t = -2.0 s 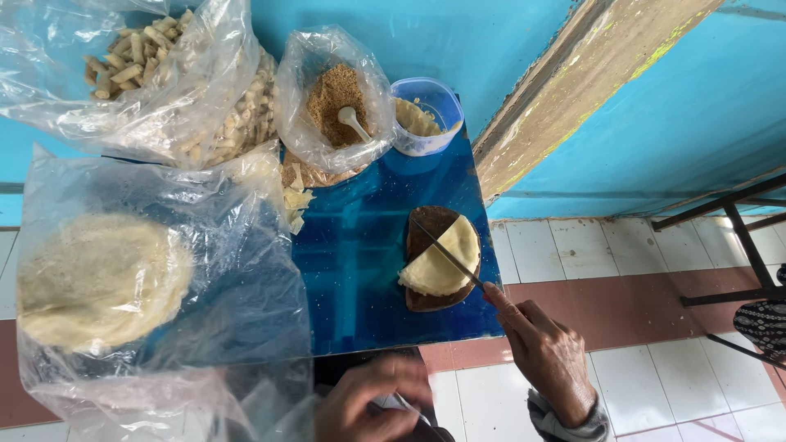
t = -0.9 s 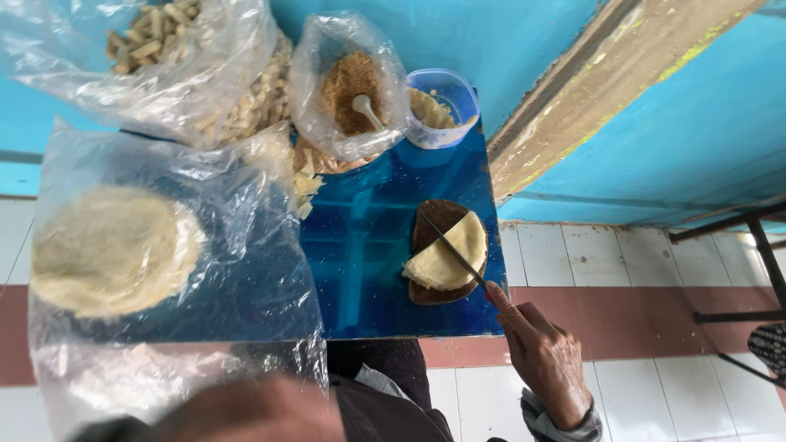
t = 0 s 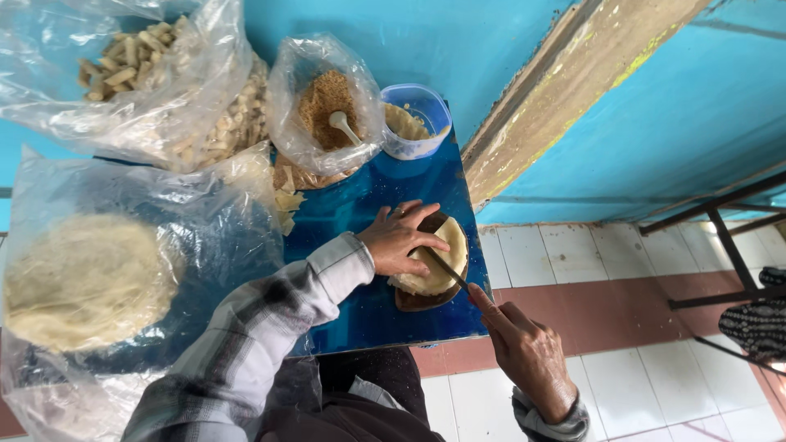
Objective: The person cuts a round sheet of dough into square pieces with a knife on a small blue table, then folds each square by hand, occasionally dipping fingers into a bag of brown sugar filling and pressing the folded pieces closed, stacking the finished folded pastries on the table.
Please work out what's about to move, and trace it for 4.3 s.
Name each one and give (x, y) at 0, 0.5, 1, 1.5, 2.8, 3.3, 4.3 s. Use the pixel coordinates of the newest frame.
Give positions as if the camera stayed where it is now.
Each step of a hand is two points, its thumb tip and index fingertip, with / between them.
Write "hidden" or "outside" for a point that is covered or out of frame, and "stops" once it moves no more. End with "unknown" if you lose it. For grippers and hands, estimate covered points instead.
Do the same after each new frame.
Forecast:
red-handled knife: (457, 277) (450, 267) (450, 266) (449, 264) (432, 268) (244, 251) (199, 267)
stack of cut dough sheets: (438, 260) (438, 260) (438, 260) (438, 260) (438, 260) (438, 260) (414, 249)
left hand: (425, 279)/(449, 250) (423, 288)/(444, 253) (423, 287)/(446, 252) (420, 279)/(443, 246) (381, 242)/(391, 223) (235, 311)/(231, 287) (216, 317)/(192, 284)
right hand: (486, 319)/(475, 283) (482, 304)/(467, 270) (477, 298)/(464, 266) (475, 300)/(465, 269) (449, 328)/(449, 291) (252, 307)/(242, 264) (413, 250)/(422, 209)

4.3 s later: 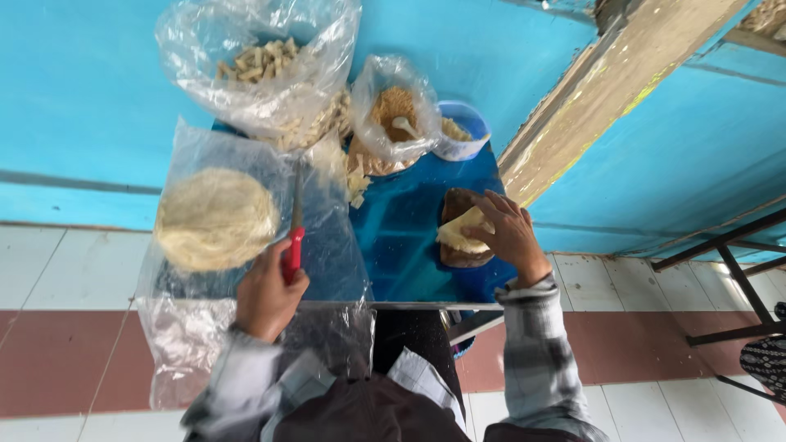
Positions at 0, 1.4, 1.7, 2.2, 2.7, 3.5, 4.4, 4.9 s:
red-handled knife: (296, 226) (489, 191) stops
stack of cut dough sheets: (465, 230) (473, 226) (471, 226) (428, 222) (418, 232) (396, 237) (319, 250) (382, 330)
left hand: (302, 272)/(287, 241) (474, 221)/(454, 215) (468, 218)/(449, 210) (434, 215)/(419, 196) (421, 228)/(415, 210) (385, 211)/(399, 207) (302, 256)/(305, 231) (262, 334)/(293, 317)
right hand: (466, 229)/(474, 195) (475, 202)/(484, 186) (465, 208)/(476, 190) (462, 209)/(467, 188) (465, 216)/(470, 199) (404, 230)/(400, 216) (346, 261)/(335, 228) (394, 329)/(376, 311)

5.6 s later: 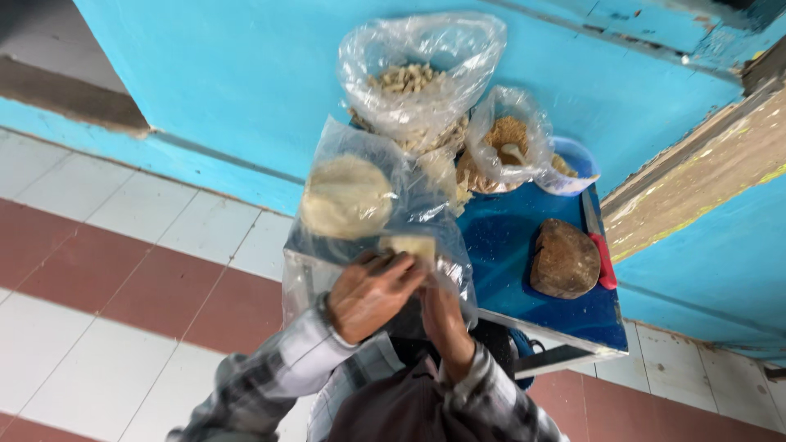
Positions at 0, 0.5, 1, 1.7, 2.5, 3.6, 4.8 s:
stack of cut dough sheets: (409, 250) (410, 230) (413, 244) (436, 394) (408, 224) (401, 250) (397, 251)
left hand: (410, 281)/(421, 265) (420, 260)/(430, 241) (421, 276)/(427, 259) (368, 328)/(369, 325) (308, 277)/(316, 275) (401, 268)/(399, 251) (459, 278)/(461, 260)
right hand: (423, 257)/(411, 253) (406, 265)/(414, 240) (396, 262)/(397, 236) (450, 388)/(434, 352) (411, 245)/(416, 218) (521, 255)/(530, 227) (618, 268)/(622, 252)

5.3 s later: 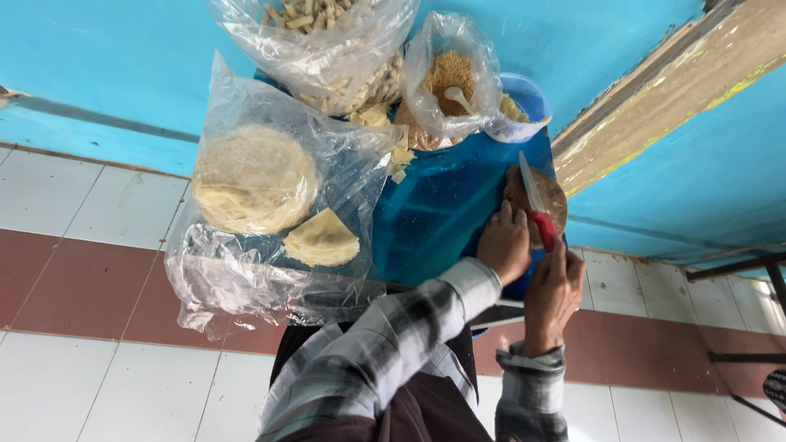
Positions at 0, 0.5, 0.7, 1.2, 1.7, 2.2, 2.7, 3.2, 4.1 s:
thin dough piece: hidden hidden hidden hidden hidden hidden (375, 188) (429, 242) (435, 243)
left hand: (532, 236)/(523, 202) (490, 291)/(496, 270) (368, 281)/(372, 272) (305, 253)/(303, 237) (309, 259)/(309, 243) (323, 261)/(322, 242) (322, 262)/(322, 244) (331, 252)/(334, 238) (316, 256)/(315, 245)
right hand: (548, 258)/(559, 235) (487, 236)/(497, 217) (358, 250)/(353, 234) (332, 241)/(332, 232) (330, 242)/(332, 232) (331, 229)/(334, 223) (393, 180)/(388, 184) (440, 257)/(436, 249) (340, 236)/(338, 230)

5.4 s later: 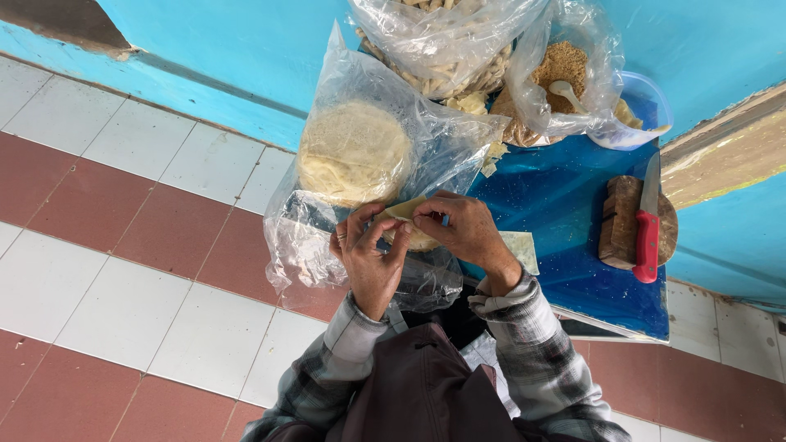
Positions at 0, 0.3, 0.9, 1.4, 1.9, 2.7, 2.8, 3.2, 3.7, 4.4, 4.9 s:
thin dough piece: (521, 250) (521, 250) (521, 250) (521, 250) (530, 261) (528, 228) (529, 228) (537, 230) (550, 261) (514, 269) (523, 268)
thin dough piece: hidden hidden (414, 211) (450, 197) (592, 269) (587, 249) (584, 254) (601, 283) (558, 299) (576, 312) (564, 311)
left hand: (410, 228)/(400, 227) (406, 226)/(399, 226) (407, 231)/(398, 227) (403, 232)/(395, 228) (522, 245)/(524, 238) (514, 215)/(512, 200) (521, 213)/(514, 198) (544, 221)/(535, 213) (530, 254)/(550, 224) (496, 258)/(521, 263) (497, 266)/(523, 273)
right hand: (416, 220)/(417, 214) (415, 224)/(416, 217) (428, 207)/(424, 208) (459, 191)/(456, 191) (589, 265)/(586, 262) (581, 244)/(575, 238) (584, 250)/(577, 242) (592, 280)/(587, 267) (548, 281)/(530, 272) (524, 309)/(525, 293) (498, 311)/(516, 293)

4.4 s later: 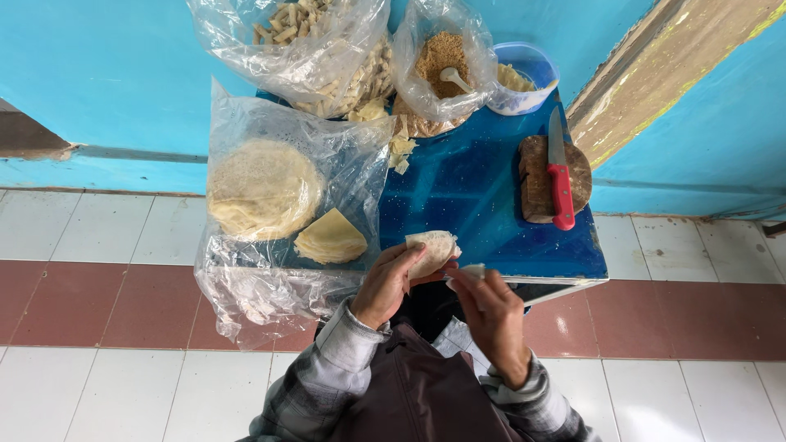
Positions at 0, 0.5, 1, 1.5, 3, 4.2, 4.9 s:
thin dough piece: (431, 250) (433, 247) (426, 187) (443, 187) stops
thin dough piece: (468, 274) (450, 276) (468, 228) (482, 190) (436, 199) stops
thin dough piece: hidden hidden hidden hidden hidden (380, 207) (457, 251)
left hand: (418, 245)/(446, 243) (417, 252)/(448, 252) (404, 209)/(403, 192) (432, 215)/(437, 202) (358, 281)/(367, 266) (363, 233)/(373, 210) (445, 236)/(443, 237)
right hand: (458, 285)/(454, 269) (434, 294)/(442, 272) (441, 174)/(444, 171) (481, 183)/(491, 153) (443, 215)/(430, 196) (389, 209)/(387, 202) (470, 245)/(470, 235)

